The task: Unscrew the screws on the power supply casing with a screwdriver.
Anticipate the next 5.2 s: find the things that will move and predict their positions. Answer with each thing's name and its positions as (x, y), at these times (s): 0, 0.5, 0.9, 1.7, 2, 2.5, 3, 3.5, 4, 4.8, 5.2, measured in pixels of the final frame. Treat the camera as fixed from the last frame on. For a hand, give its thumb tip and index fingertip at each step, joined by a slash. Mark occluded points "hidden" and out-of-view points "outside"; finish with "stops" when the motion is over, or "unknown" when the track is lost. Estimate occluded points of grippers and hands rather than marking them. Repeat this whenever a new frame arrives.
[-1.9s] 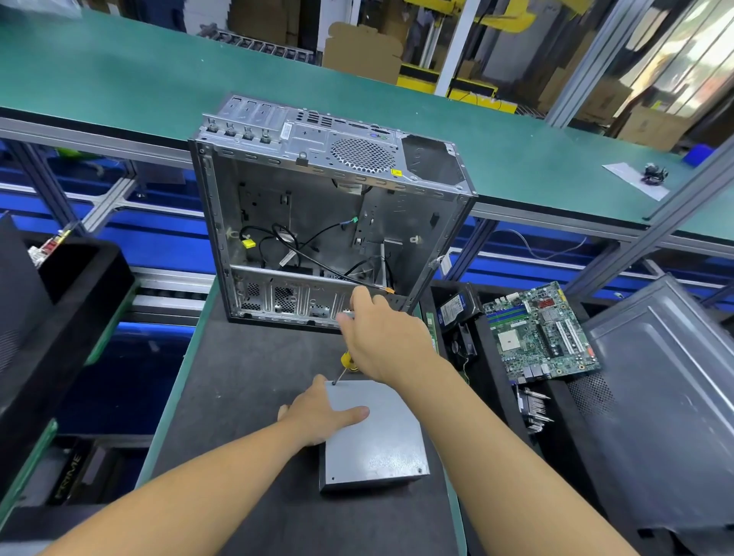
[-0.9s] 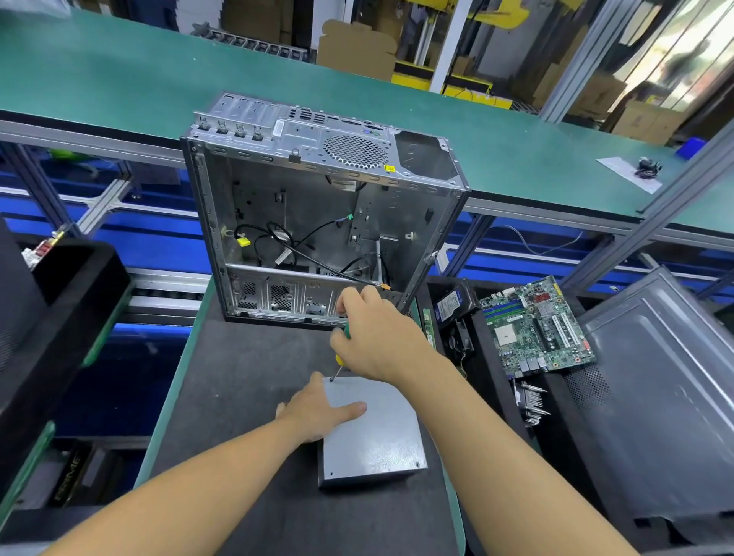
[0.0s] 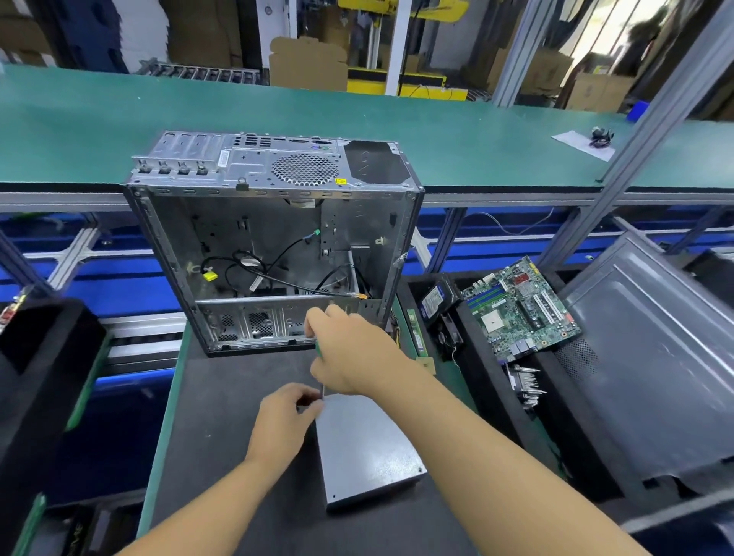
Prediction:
green and yellow screwdriver: (318, 347) (361, 330) (499, 356) (458, 380) (441, 411) (414, 429) (406, 427) (397, 425) stops
power supply unit with circuit board and wires: (366, 451) (366, 451) (366, 451) (364, 446) (363, 445) (356, 448) (335, 446) (332, 448) (326, 443) (289, 434) (284, 439)
U-shaped gray metal power supply cover: (366, 446) (366, 446) (366, 446) (365, 439) (364, 438) (357, 441) (336, 440) (331, 442) (324, 438) (323, 428) (321, 430)
left hand: (322, 404)/(323, 401) (323, 381)/(324, 381) (448, 402)/(449, 409) (404, 498)/(396, 387) (379, 493)/(396, 393) (366, 493)/(388, 395) (348, 497)/(361, 394) (296, 514)/(289, 396) (293, 503)/(287, 388) (261, 406)/(283, 395) (257, 411)/(282, 404)
right hand: (323, 355)/(314, 333) (354, 318)/(363, 305) (515, 357)/(535, 358) (470, 394)/(453, 370) (448, 427)/(438, 403) (412, 447)/(419, 421) (368, 428)/(368, 384) (315, 508)/(271, 408) (304, 500)/(263, 400) (281, 398)/(303, 367) (276, 404)/(305, 371)

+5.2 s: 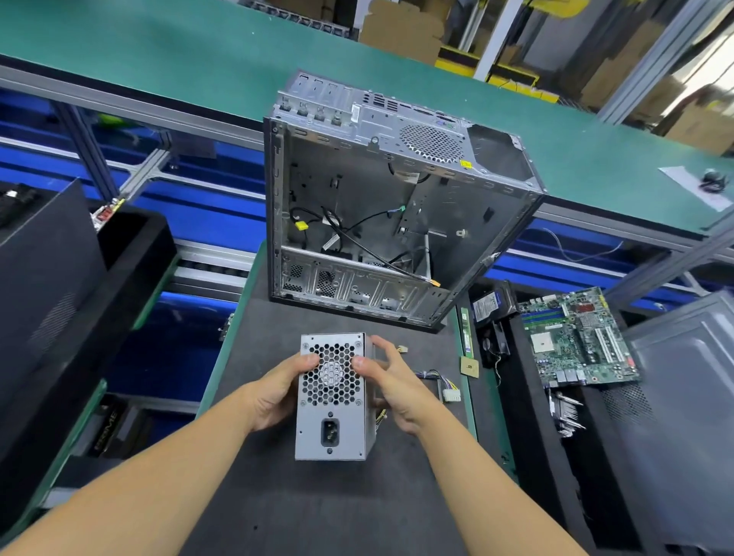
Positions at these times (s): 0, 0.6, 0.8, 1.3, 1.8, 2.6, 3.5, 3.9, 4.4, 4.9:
power supply unit with circuit board and wires: (334, 397) (325, 395) (321, 394) (322, 396) (318, 393) (322, 390) (328, 403) (313, 411) stops
U-shaped gray metal power supply cover: (370, 399) (362, 403) (357, 405) (357, 409) (354, 405) (355, 400) (344, 400) (313, 406) stops
left hand: (328, 365)/(338, 364) (311, 366)/(334, 370) (318, 357)/(336, 372) (317, 356)/(337, 372) (309, 361)/(330, 370) (300, 349)/(330, 370) (297, 356)/(300, 357) (262, 351)/(280, 368) (276, 361)/(257, 383) (283, 371)/(266, 389)
right hand: (345, 363)/(365, 340) (334, 356)/(363, 335) (334, 357)/(363, 340) (333, 386)/(362, 347) (325, 378)/(360, 339) (326, 365)/(362, 342) (301, 376)/(358, 342) (324, 394)/(362, 351) (340, 383)/(351, 396) (333, 379)/(360, 391)

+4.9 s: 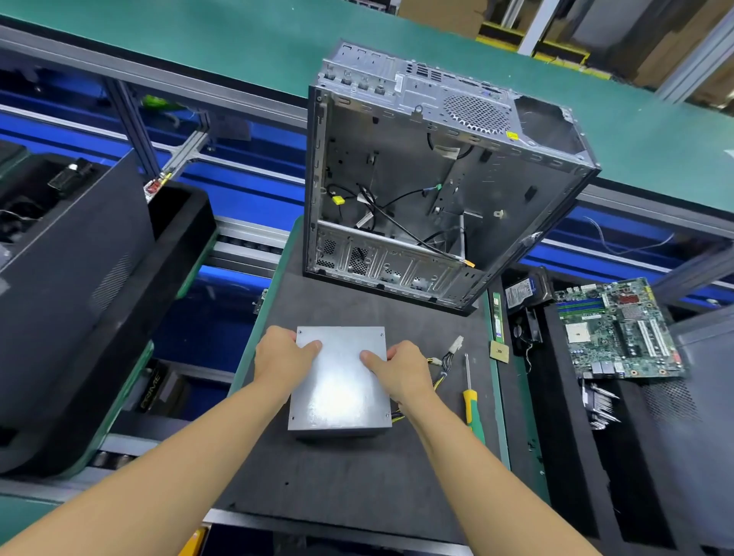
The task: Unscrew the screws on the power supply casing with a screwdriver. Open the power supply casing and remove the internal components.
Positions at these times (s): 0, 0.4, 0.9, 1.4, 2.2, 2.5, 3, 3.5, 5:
power supply unit with circuit board and wires: (339, 384) (351, 380) (352, 380) (354, 381) (404, 374) (399, 392) (399, 405) (401, 396) (446, 418)
U-shaped gray metal power supply cover: (339, 378) (350, 375) (350, 376) (352, 377) (387, 362) (373, 346) (369, 348) (349, 333) (386, 358)
left hand: (316, 341)/(300, 356) (324, 336)/(307, 317) (335, 375)/(320, 342) (373, 438)/(382, 332) (395, 337)/(361, 321) (369, 332)/(381, 367) (373, 339)/(374, 382) (354, 320)/(357, 357) (405, 309)/(399, 340)
right hand: (364, 352)/(389, 365) (375, 347)/(390, 361) (353, 362)/(386, 349) (388, 354)/(378, 353) (444, 333)/(442, 321) (392, 389)/(409, 312) (380, 416)/(406, 315) (391, 402)/(415, 304) (444, 409)/(460, 350)

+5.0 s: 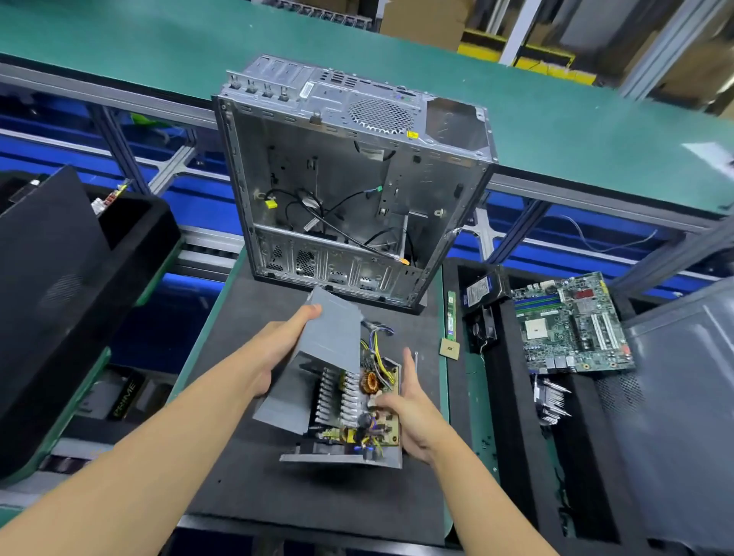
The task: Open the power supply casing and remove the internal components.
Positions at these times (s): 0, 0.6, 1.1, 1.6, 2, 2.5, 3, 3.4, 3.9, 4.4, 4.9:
green and yellow screwdriver: (415, 362) (415, 362) (415, 362) (415, 362) (415, 362) (415, 362) (415, 362) (415, 362) (415, 362) (434, 376) (433, 382)
power supply unit with circuit board and wires: (353, 410) (324, 388) (338, 396) (355, 395) (355, 395) (355, 395) (352, 392) stops
U-shaped gray metal power supply cover: (312, 355) (237, 296) (339, 317) (431, 336) (518, 403) (502, 399) (501, 395) (503, 394) (514, 397) stops
left hand: (323, 306)/(327, 337) (211, 263)/(240, 273) unknown
right hand: (371, 404)/(396, 347) (360, 386)/(359, 369) (382, 369)/(376, 372) (469, 353)/(456, 350) (563, 430)/(559, 421) (550, 382)/(537, 386) (550, 393)/(549, 378) (548, 391)/(557, 370) (394, 407)/(409, 377) (410, 391)/(391, 382) (407, 393)/(387, 394)

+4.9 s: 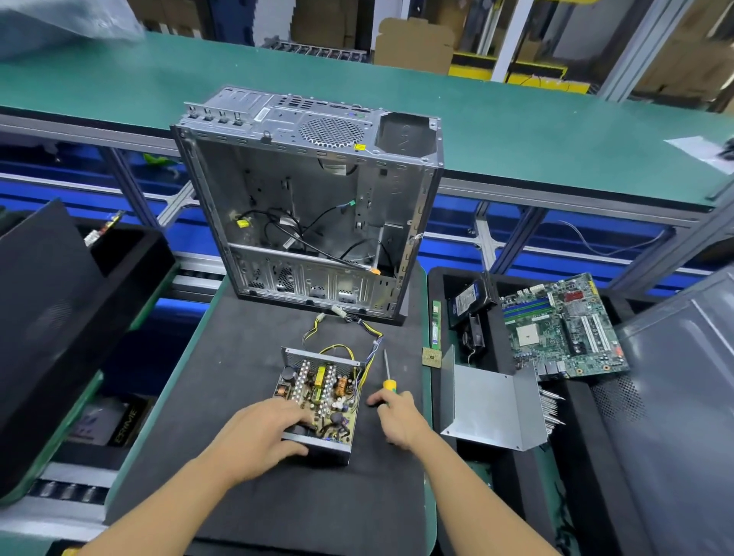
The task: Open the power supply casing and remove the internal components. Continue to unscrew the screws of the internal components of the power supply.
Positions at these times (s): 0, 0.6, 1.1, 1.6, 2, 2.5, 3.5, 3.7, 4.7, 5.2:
green and yellow screwdriver: (390, 387) (392, 386) (390, 385) (389, 387) (391, 389) (374, 372) (330, 291) (331, 295) (325, 306) (297, 307)
power supply unit with circuit board and wires: (317, 404) (310, 410) (305, 403) (265, 410) (289, 407) (287, 403) (260, 382) (261, 380) stops
left hand: (310, 447)/(314, 421) (254, 416)/(278, 412) (304, 379)/(312, 378) (265, 371)/(269, 382) (297, 386)/(293, 394) (292, 448)/(330, 354) (306, 351)/(325, 349) (305, 367)/(321, 361) (317, 368)/(320, 369) (294, 367)/(316, 362)
right hand: (386, 404)/(366, 407) (389, 401)/(370, 401) (392, 400)/(372, 395) (390, 401)/(367, 400) (393, 404)/(371, 404) (392, 399)/(370, 375) (337, 293)/(362, 254) (336, 298)/(358, 255) (327, 312)/(335, 270) (307, 316)/(296, 279)

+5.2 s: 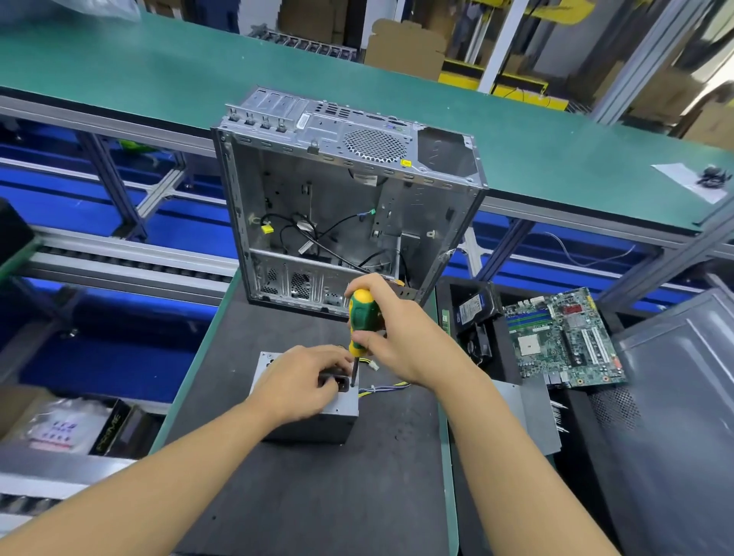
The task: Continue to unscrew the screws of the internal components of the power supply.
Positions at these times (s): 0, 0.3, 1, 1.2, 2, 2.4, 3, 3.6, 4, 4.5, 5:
left hand: (326, 381)/(348, 375) (314, 370)/(339, 371) (313, 372)/(339, 373) (313, 372)/(338, 376) (314, 372)/(339, 375) (334, 377)/(349, 382) (327, 383)/(349, 374) (325, 380)/(350, 373) (322, 376)/(349, 371) (318, 373)/(348, 371) (317, 371)/(347, 372)
right hand: (354, 333)/(348, 296) (355, 335)/(351, 309) (353, 320)/(335, 289) (343, 316)/(343, 280) (353, 318)/(343, 294) (343, 319)/(342, 263) (347, 320)/(356, 301) (369, 322)/(349, 293) (353, 317)/(348, 289) (369, 322)/(354, 288) (364, 318)/(349, 283)

